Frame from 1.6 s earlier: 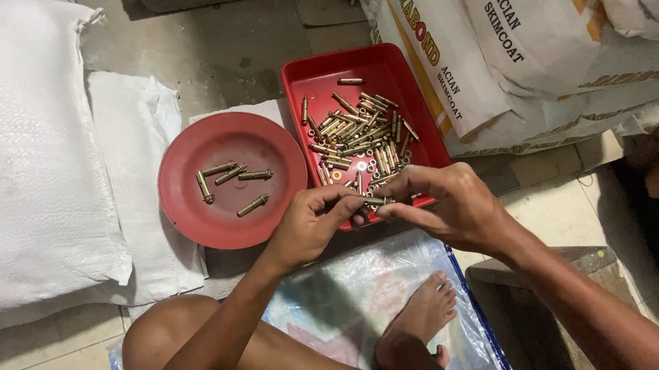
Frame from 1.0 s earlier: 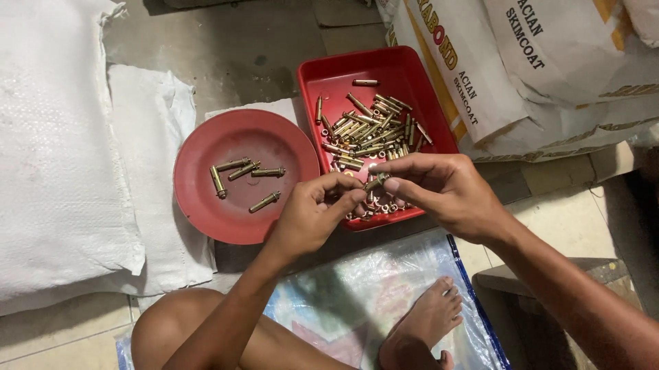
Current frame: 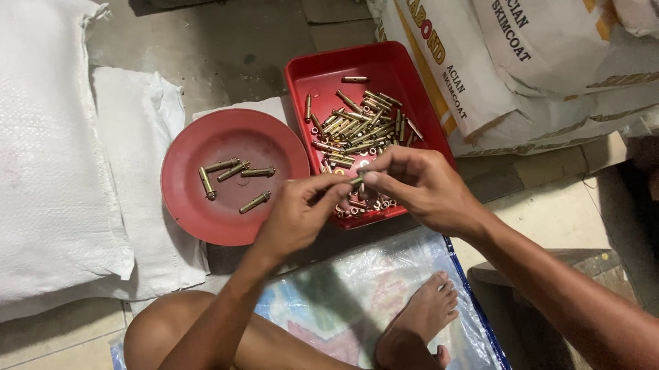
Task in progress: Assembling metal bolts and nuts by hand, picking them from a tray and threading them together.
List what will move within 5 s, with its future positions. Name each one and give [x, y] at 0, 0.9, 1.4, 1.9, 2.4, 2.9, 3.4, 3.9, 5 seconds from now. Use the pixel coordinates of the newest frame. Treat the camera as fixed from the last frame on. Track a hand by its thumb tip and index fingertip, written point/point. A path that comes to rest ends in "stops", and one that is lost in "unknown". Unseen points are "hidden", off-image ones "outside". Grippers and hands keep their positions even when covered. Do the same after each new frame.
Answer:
brass sleeve anchor bolt with nut: [356, 180] [278, 194] [237, 202] stops
left hand: [347, 187]/[358, 184] [302, 171]/[303, 149] [340, 208]/[342, 188] [320, 221]/[330, 201] [86, 333]/[86, 317] [296, 162]/[303, 152] [320, 219]/[314, 202] [335, 210]/[334, 193] [337, 205]/[338, 189]
right hand: [368, 181]/[358, 174] [383, 176]/[378, 162] [372, 186]/[346, 172] [355, 184]/[344, 171] [382, 148]/[381, 131] [375, 163]/[368, 149] [369, 177]/[359, 168] [365, 205]/[354, 186] [358, 203]/[353, 190]

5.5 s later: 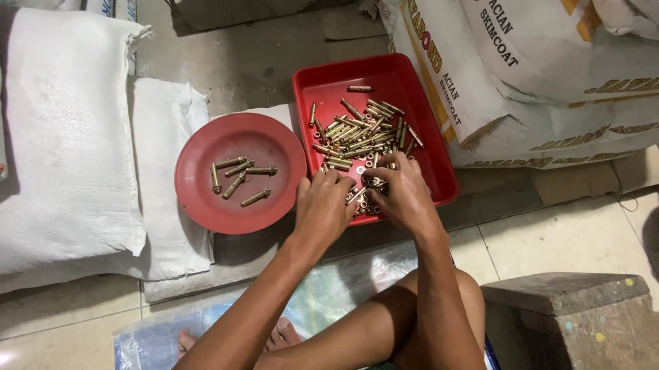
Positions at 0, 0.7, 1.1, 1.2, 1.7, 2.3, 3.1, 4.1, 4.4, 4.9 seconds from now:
brass sleeve anchor bolt: hidden hidden [356, 193] [357, 189] [352, 182] [343, 174] [353, 190] [342, 187] stops
left hand: [353, 206]/[352, 185] [352, 200]/[348, 190] [346, 193]/[348, 180] [343, 190]/[345, 173] [339, 179]/[346, 174] [334, 171]/[322, 158] [348, 203]/[351, 192] [342, 199]/[340, 188] stops
right hand: [373, 193]/[364, 177] [369, 201]/[360, 191] [369, 195]/[363, 187] [369, 193]/[363, 184] [366, 199]/[364, 183] [358, 192]/[361, 181] [364, 183]/[362, 177] [358, 205]/[361, 197] [361, 206]/[361, 198] [365, 208]/[365, 201]

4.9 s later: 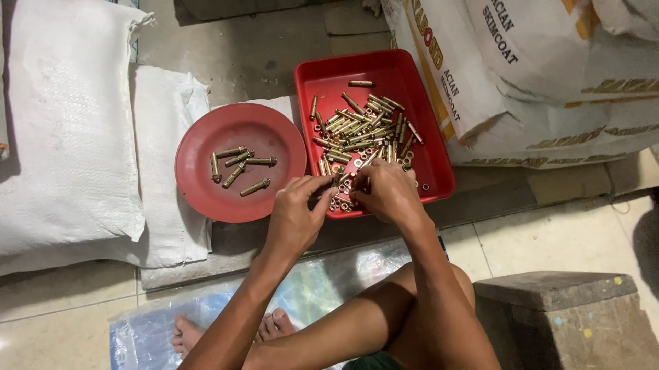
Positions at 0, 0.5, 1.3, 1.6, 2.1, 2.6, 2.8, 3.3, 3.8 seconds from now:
small brass hex nut: hidden hidden hidden hidden hidden hidden hidden [357, 170] [344, 176]
right hand: [358, 197]/[357, 191] [353, 178]/[355, 159] [342, 178]/[341, 165] [357, 183]/[357, 173] [355, 196]/[358, 189] [359, 197]/[365, 193] [358, 197]/[367, 193] [362, 179]/[358, 164] [353, 182]/[340, 174]

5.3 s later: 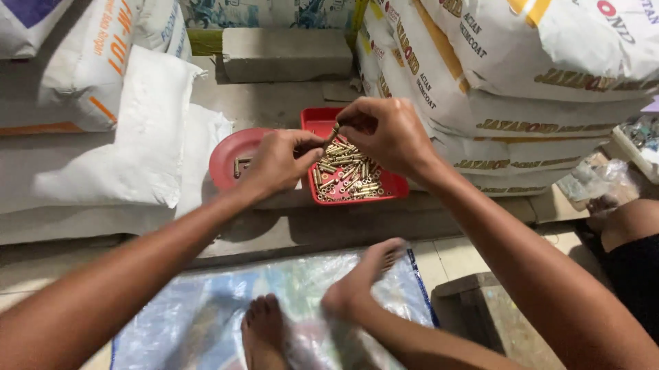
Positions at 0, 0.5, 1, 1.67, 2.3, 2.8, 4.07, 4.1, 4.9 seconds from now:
brass sleeve anchor bolt: [331, 139] [340, 96] [348, 152] [345, 144] [336, 145] [333, 164] stops
small brass hex nut: [337, 126] [346, 81] [348, 105] [349, 134] [341, 135] [340, 160] [344, 161] [344, 161] hidden
left hand: [317, 156]/[325, 146] [326, 111]/[334, 103] [330, 165]/[341, 164] [327, 158]/[340, 150] [323, 159]/[330, 146] [317, 175]/[325, 167] [323, 177]/[331, 168] stops
right hand: [346, 134]/[340, 120] [359, 85]/[354, 73] [366, 146]/[359, 130] [362, 142]/[352, 128] [350, 143]/[346, 133] [348, 166]/[345, 155] [352, 171]/[355, 163] [352, 171]/[355, 162] [355, 165]/[343, 151]

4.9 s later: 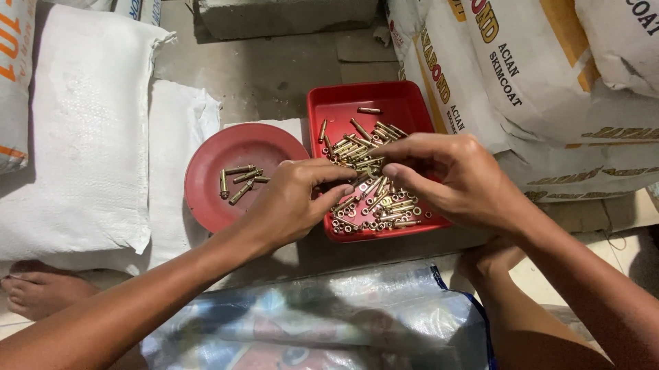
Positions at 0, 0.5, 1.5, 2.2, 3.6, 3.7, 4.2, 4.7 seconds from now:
brass sleeve anchor bolt: [362, 176] [355, 167] [349, 200] [361, 193] [367, 203] [369, 203] [369, 194] [371, 191]
small brass hex nut: hidden hidden hidden [373, 189] [380, 198] [382, 199] [383, 188] [385, 184]
left hand: [348, 191]/[354, 175] [339, 177]/[351, 163] [332, 211]/[342, 201] [341, 207]/[353, 194] [350, 211]/[363, 202] [352, 212]/[364, 202] [348, 203]/[361, 191] [351, 201]/[364, 189]
right hand: [391, 178]/[373, 158] [374, 173]/[365, 132] [371, 224]/[368, 213] [385, 191]/[380, 177] [390, 198]/[379, 196] [390, 202]/[381, 197] [388, 190]/[380, 184] [391, 186]/[385, 176]

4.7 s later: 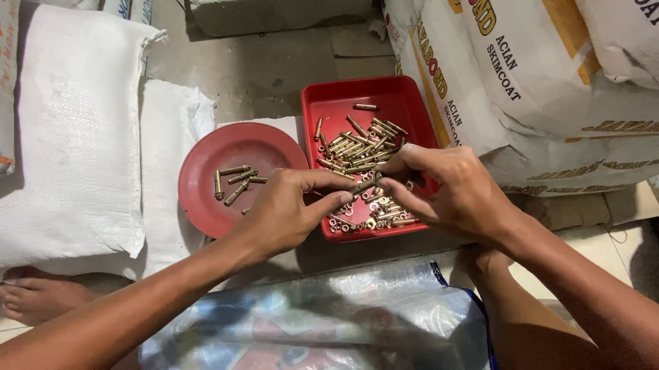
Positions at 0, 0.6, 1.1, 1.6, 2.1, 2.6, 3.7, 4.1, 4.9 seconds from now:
brass sleeve anchor bolt: [364, 186] [365, 188] [369, 185] [369, 162] [364, 160] [376, 152] [378, 150] [384, 151] [375, 157]
small brass washer: hidden hidden hidden [383, 159] [388, 155] [392, 150] [394, 148] [401, 148] [391, 156]
small brass hex nut: [378, 179] [379, 182] [385, 179] [387, 157] [378, 164] [399, 150] [401, 147] [407, 147] [398, 156]
left hand: [344, 197]/[357, 184] [344, 201]/[358, 188] [350, 196]/[362, 184] [348, 171]/[346, 157] [346, 152]/[346, 148] [354, 153]/[351, 149] [347, 154]/[350, 157] [356, 163]/[356, 158] [345, 162]/[349, 160]
right hand: [384, 181]/[378, 170] [390, 183]/[384, 176] [394, 186]/[393, 174] [392, 164]/[383, 149] [386, 175]/[381, 158] [397, 154]/[399, 142] [408, 163]/[401, 137] [414, 158]/[408, 139] [401, 176]/[389, 147]

